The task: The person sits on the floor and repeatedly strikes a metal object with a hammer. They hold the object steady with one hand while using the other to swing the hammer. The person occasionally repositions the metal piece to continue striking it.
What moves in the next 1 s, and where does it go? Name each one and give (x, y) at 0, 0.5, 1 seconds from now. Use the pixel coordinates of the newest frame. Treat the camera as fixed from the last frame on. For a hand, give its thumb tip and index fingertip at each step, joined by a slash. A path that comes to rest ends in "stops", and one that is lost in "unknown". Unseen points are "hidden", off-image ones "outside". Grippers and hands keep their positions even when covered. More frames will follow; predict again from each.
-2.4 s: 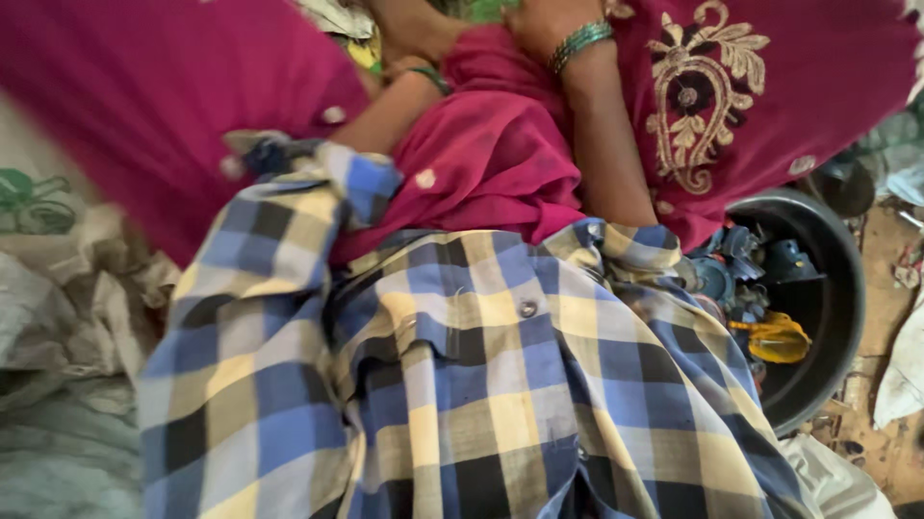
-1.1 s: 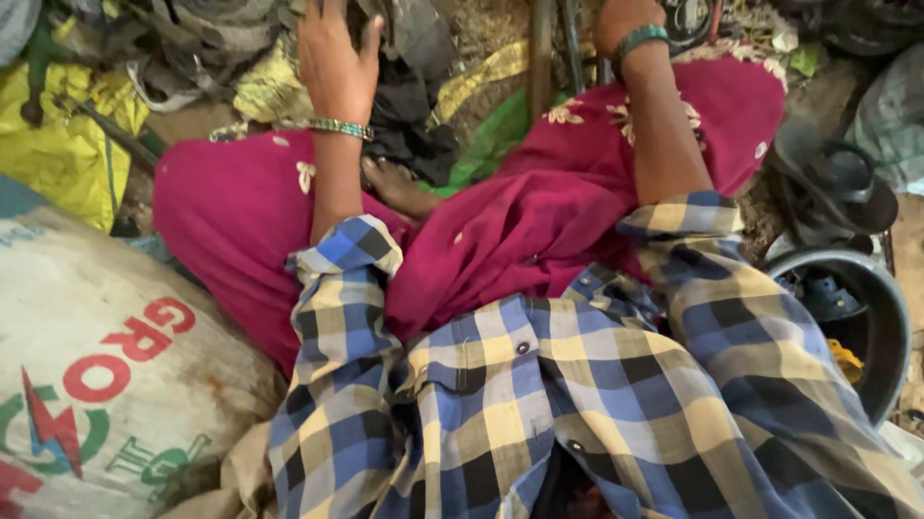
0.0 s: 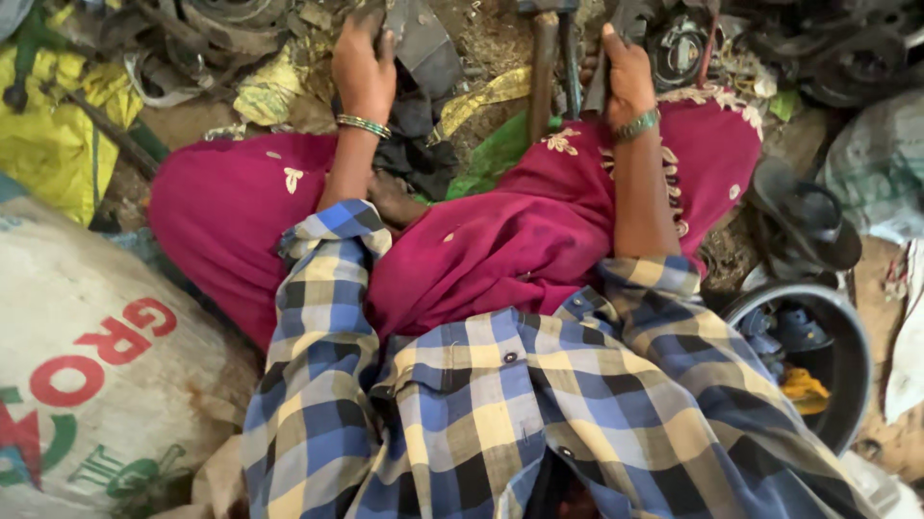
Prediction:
long metal blade tool: (606, 61) (544, 15) (455, 42)
left hand: (394, 12)/outside outside (402, 24)/outside
right hand: (608, 10)/(594, 28) (537, 64)/(549, 28) (492, 115)/(493, 62)

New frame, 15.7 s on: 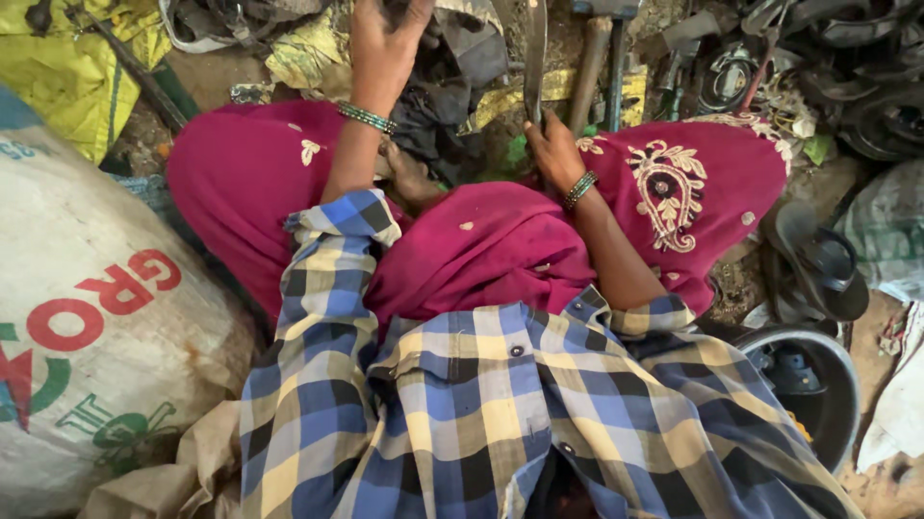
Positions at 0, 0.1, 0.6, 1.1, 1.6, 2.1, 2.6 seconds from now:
long metal blade tool: (534, 55) (535, 54) (513, 53) (527, 41) (555, 45) (545, 51) (536, 51)
dark scrap metal piece: (394, 13) (394, 12) (447, 12) (428, 0) (436, 6) (436, 12) (446, 11)
left hand: outside outside (460, 1)/outside outside/(433, 21) outside/(448, 32) outside/(445, 15) outside/(439, 24)
right hand: (522, 118)/(527, 111) (523, 117)/(533, 104) (527, 142)/(547, 105) (528, 118)/(546, 82) (559, 116)/(579, 76) (552, 132)/(566, 102) (553, 124)/(570, 96)

